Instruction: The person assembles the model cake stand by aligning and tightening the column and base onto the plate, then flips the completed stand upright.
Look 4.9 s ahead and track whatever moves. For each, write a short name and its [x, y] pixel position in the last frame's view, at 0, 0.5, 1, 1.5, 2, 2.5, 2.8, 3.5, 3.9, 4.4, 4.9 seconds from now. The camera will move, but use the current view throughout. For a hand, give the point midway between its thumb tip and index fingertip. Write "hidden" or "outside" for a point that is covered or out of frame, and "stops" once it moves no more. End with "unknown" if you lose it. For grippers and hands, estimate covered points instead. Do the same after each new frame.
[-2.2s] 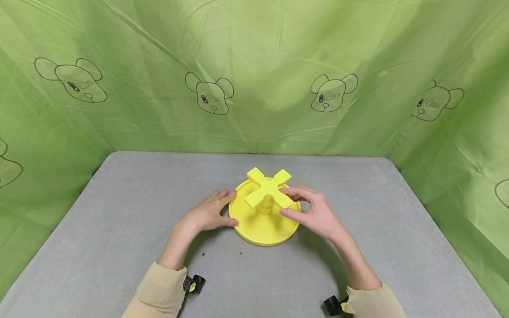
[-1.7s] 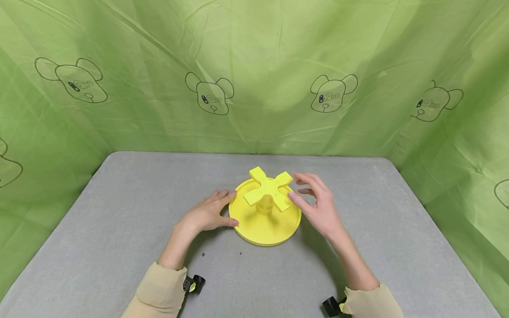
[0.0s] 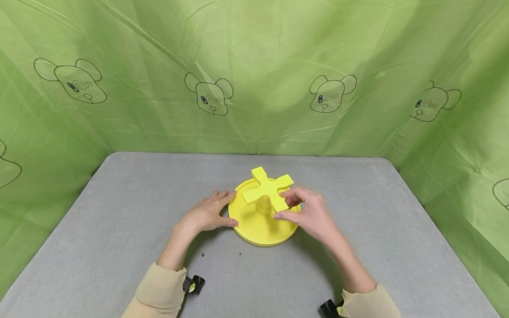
right hand: [277, 210] [290, 182] [289, 186] [283, 202] [278, 207] [289, 182] [288, 184] [281, 204] [280, 206] [279, 197] [281, 196]

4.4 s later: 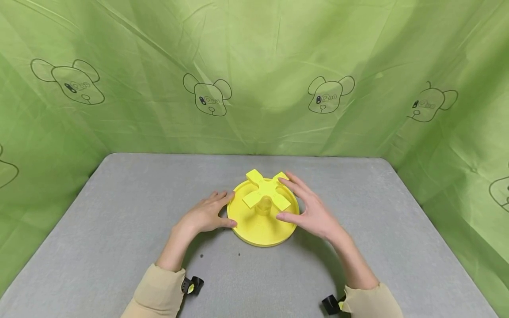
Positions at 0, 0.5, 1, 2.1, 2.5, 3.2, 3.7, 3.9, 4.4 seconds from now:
right hand: [277, 198] [280, 197] [279, 197] [286, 198] [291, 197] [291, 200] [292, 204] stops

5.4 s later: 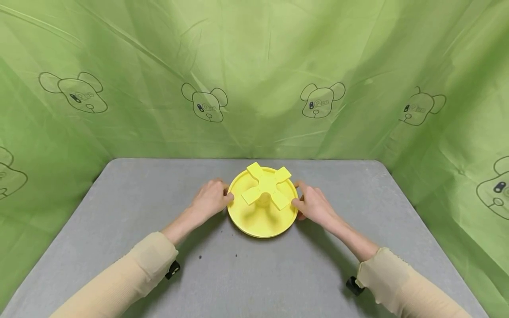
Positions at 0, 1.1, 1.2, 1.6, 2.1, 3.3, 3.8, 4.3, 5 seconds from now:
yellow cross-shaped stand base: [267, 184] [268, 175] [269, 174] [269, 174] [268, 184] [268, 203] [268, 207] [267, 210] [265, 213]
round yellow cake stand plate: [262, 202] [266, 183] [266, 182] [266, 175] [267, 166] [269, 160] [268, 167] [268, 176] [267, 182]
left hand: [225, 200] [233, 175] [234, 171] [234, 165] [233, 158] [233, 160] [233, 168] [233, 177] [229, 184]
right hand: [293, 195] [298, 174] [298, 173] [298, 167] [299, 160] [301, 164] [300, 170] [299, 180] [297, 187]

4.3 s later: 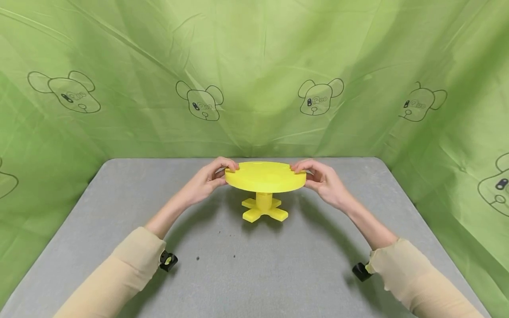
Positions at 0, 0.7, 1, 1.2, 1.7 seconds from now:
yellow cross-shaped stand base: [265, 210] [263, 213] [263, 216] [262, 218] [249, 226]
round yellow cake stand plate: [266, 176] [264, 181] [264, 184] [264, 186] [263, 192]
left hand: [230, 177] [226, 184] [226, 187] [226, 189] [226, 195]
right hand: [297, 179] [295, 186] [294, 189] [294, 191] [295, 197]

